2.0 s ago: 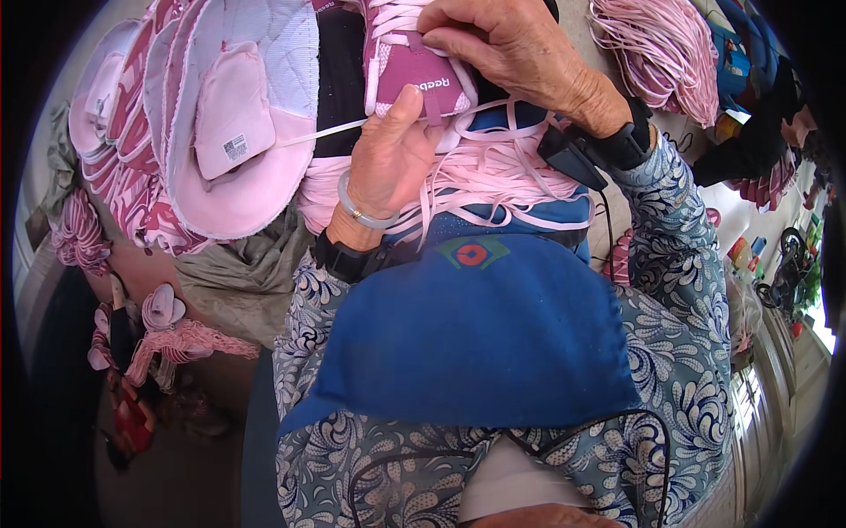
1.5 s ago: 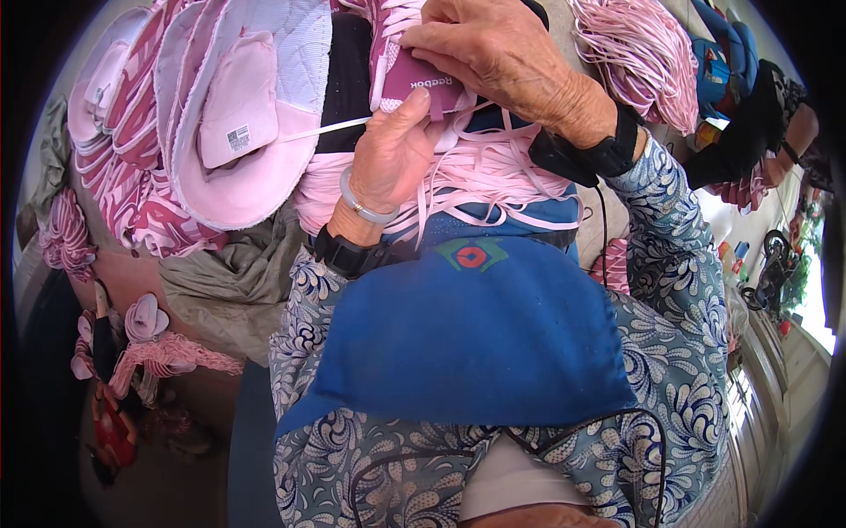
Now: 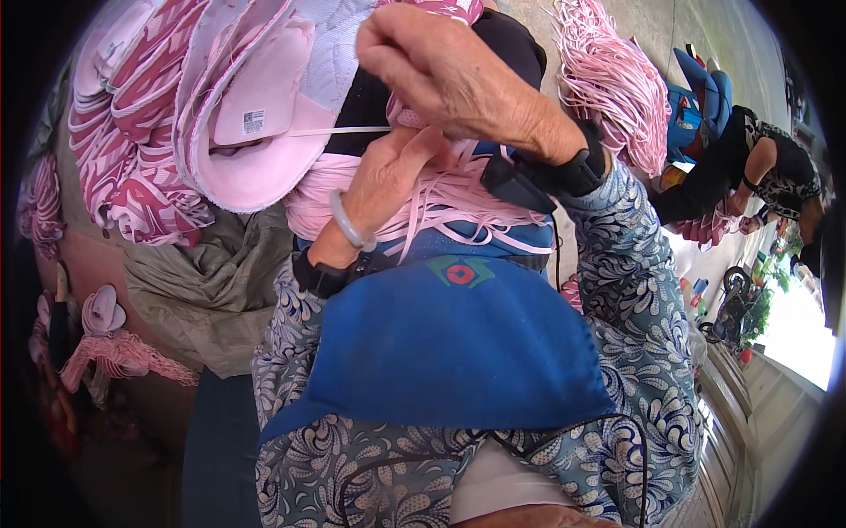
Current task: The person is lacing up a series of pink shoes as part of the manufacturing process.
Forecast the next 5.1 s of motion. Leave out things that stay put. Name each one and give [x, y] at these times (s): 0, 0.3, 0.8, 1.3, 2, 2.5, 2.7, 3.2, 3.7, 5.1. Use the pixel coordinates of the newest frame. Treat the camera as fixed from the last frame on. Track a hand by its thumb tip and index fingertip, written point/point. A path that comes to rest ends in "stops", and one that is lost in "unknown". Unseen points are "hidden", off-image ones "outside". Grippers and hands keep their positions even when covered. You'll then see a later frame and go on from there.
pink shoelace: [436, 43] [445, 64] [442, 60] [438, 58] [458, 60] [425, 58] [454, 59] [416, 52] stops
left hand: [433, 136]/[448, 142] [394, 72]/[417, 105] [40, 265]/[61, 295] unknown
right hand: [371, 59]/[373, 51] [293, 388]/[284, 362] [485, 84]/[484, 70] [502, 64]/[507, 65] [702, 20]/outside [582, 72]/[582, 78] [571, 77]/[570, 78] [474, 82]/[469, 64] [489, 119]/[482, 103] [482, 98]/[485, 90]

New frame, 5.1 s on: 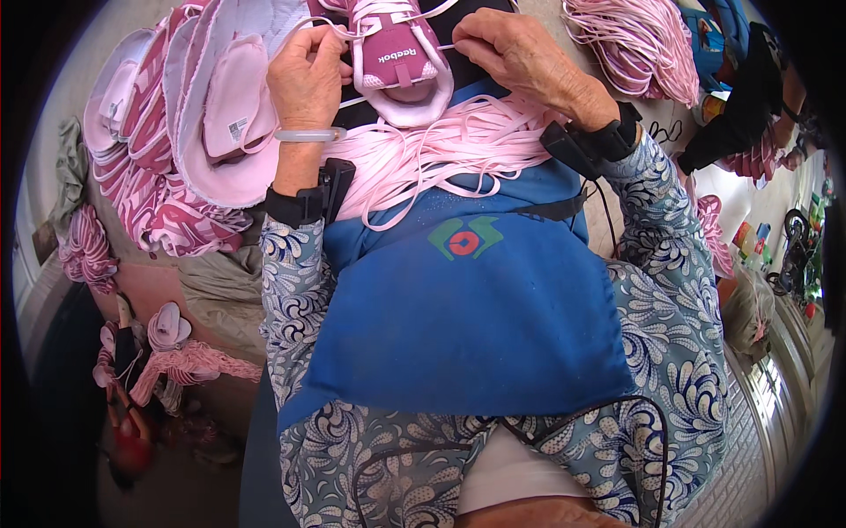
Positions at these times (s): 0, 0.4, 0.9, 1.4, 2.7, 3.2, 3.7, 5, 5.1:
pink Reebok shoe upper: [394, 37] [392, 38] [387, 39] [385, 31] [383, 14] [372, 21] [363, 15] [369, 24] [371, 23]
pink shoelace: [386, 17] [384, 18] [376, 19] [375, 9] [375, 5] [367, 17] [362, 23] [371, 26] [373, 25]
left hand: [345, 28]/[346, 31] [362, 53]/[344, 33] [341, 53]/[336, 52] [347, 39]/[351, 22] [404, 32]/[395, 22] [367, 62]/[360, 60] [430, 228]/[438, 223] [341, 33]/[338, 34] [345, 35]/[344, 32]
right hand: [465, 48]/[468, 39] [442, 18]/[444, 20] [426, 18]/[435, 15] [414, 9]/[429, 10] [427, 28]/[425, 14] [418, 45]/[409, 22] [391, 154]/[398, 147] [396, 91]/[385, 115] [395, 94]/[384, 117]

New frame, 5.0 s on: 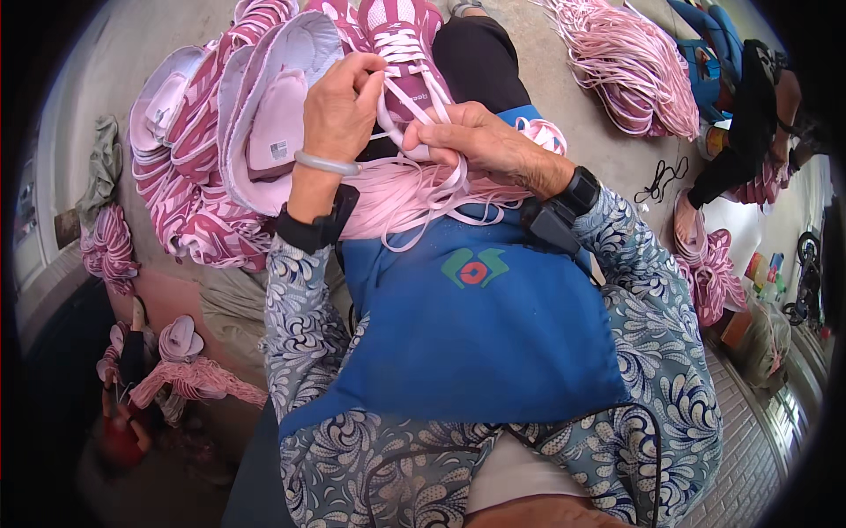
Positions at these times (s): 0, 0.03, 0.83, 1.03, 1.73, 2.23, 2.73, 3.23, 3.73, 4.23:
left hand: [379, 72]/[377, 73] [383, 75]/[382, 72] [373, 72]/[369, 67] [381, 66]/[385, 58] [374, 79]/[369, 75] [416, 125]/[428, 135] [414, 110]/[419, 114] [397, 112]/[425, 114] [402, 127]/[390, 101] [451, 146]/[480, 177]
right hand: [424, 126]/[413, 147] [423, 128]/[413, 148] [448, 117]/[435, 140] [442, 126]/[430, 148] [445, 120]/[434, 143] [472, 102]/[471, 115] [461, 134]/[457, 148] [425, 167]/[444, 183] [385, 250]/[391, 235] [435, 138]/[422, 149]

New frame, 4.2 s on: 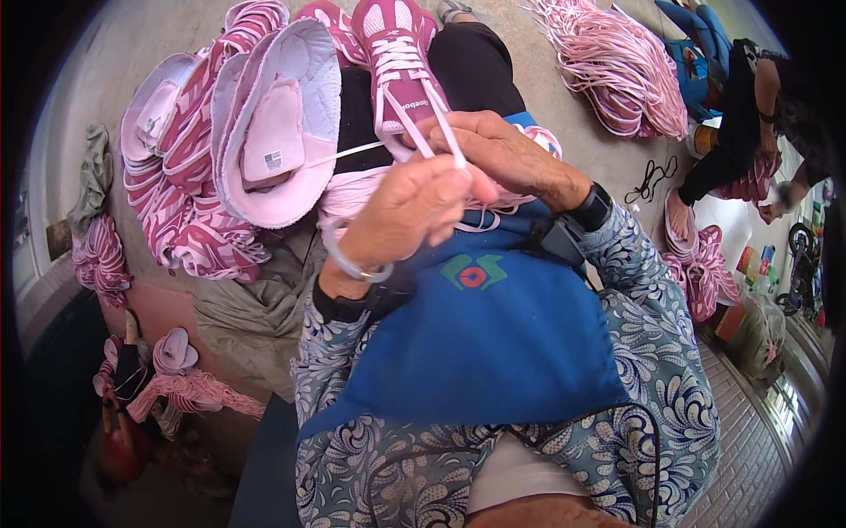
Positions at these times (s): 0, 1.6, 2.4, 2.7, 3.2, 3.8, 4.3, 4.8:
pink Reebok shoe upper: [403, 71] [403, 71] [403, 71] [403, 71] [403, 71] [414, 135] [410, 118] [421, 98]
pink shoelace: [403, 75] [410, 77] [382, 95] [376, 99] [385, 112] [403, 124] [407, 105] [421, 90]
left hand: [449, 156]/[477, 186] [258, 141]/[266, 101] [309, 163]/[321, 158] [315, 172]/[331, 165] [325, 151]/[329, 144] [353, 134]/[355, 134] [371, 113]/[372, 109] [407, 110]/[386, 87]
right hand: [432, 148]/[417, 158] [479, 107]/[463, 96] [467, 118]/[470, 112] [473, 126]/[475, 119] [441, 110]/[438, 106] [444, 118]/[445, 113] [447, 111]/[451, 97] [462, 95]/[456, 75]

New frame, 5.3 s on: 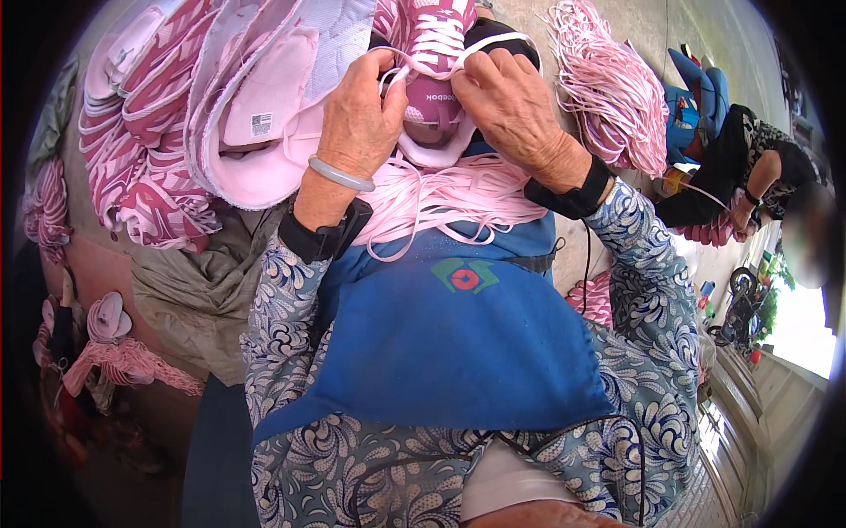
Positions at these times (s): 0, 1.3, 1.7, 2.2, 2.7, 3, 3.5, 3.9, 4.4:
pink shoelace: [438, 66] [431, 49] [430, 57] [438, 65] [441, 62] [448, 56] [451, 54] [445, 55] [443, 58]
left hand: [400, 79]/[396, 59] [401, 72]/[399, 66] [402, 71]/[394, 58] [422, 54]/[407, 48] [421, 79]/[416, 65] [419, 44]/[419, 43] outside/[455, 4] outside outside
right hand: [471, 99]/[466, 78] [418, 93]/[428, 80] [443, 115]/[445, 117] [506, 125]/[507, 122] [489, 105]/[471, 137] [547, 186]/[528, 209] [574, 284]/[561, 288] [573, 330]/[560, 329] [595, 232]/[573, 239]

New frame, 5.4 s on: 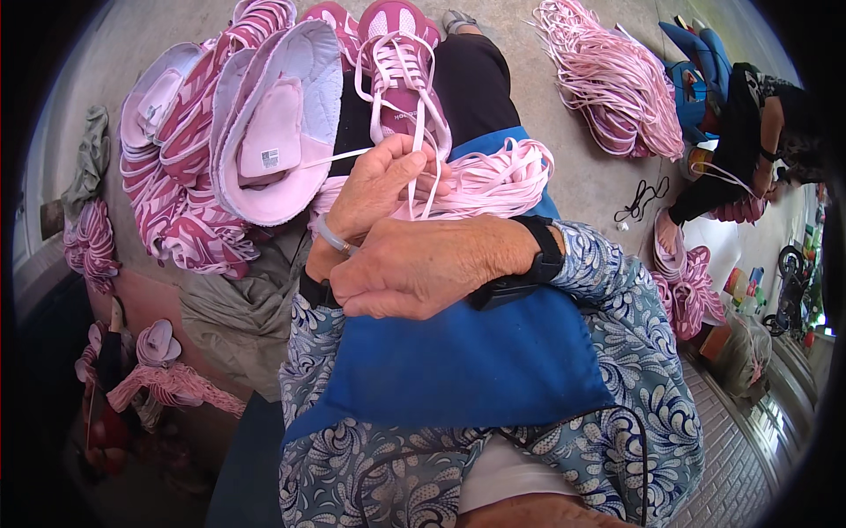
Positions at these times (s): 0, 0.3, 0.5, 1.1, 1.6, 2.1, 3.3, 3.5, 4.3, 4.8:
pink Reebok shoe upper: [402, 83] [402, 83] [402, 83] [402, 83] [402, 83] [402, 83] [403, 107] [404, 104] [416, 91] [410, 88]
pink shoelace: [403, 87] [401, 91] [407, 85] [411, 85] [400, 91] [391, 97] [391, 100] [404, 95] [421, 79] [410, 80]
left hand: [425, 146]/[434, 149] [391, 132]/[407, 140] [444, 158]/[460, 167] [318, 46]/[349, 41] [269, 115]/[293, 113] [307, 126]/[325, 127] [345, 115]/[343, 109] [358, 112]/[354, 104] [403, 108]/[399, 105] [400, 112]/[389, 101]
right hand: [359, 318]/[372, 298] [430, 196]/[420, 191] [451, 136]/[434, 148] [480, 46]/[459, 45] [495, 73]/[491, 58] [477, 104]/[475, 99] [437, 102]/[437, 97] [440, 121]/[454, 98] [456, 117]/[458, 109] [431, 97]/[434, 90]

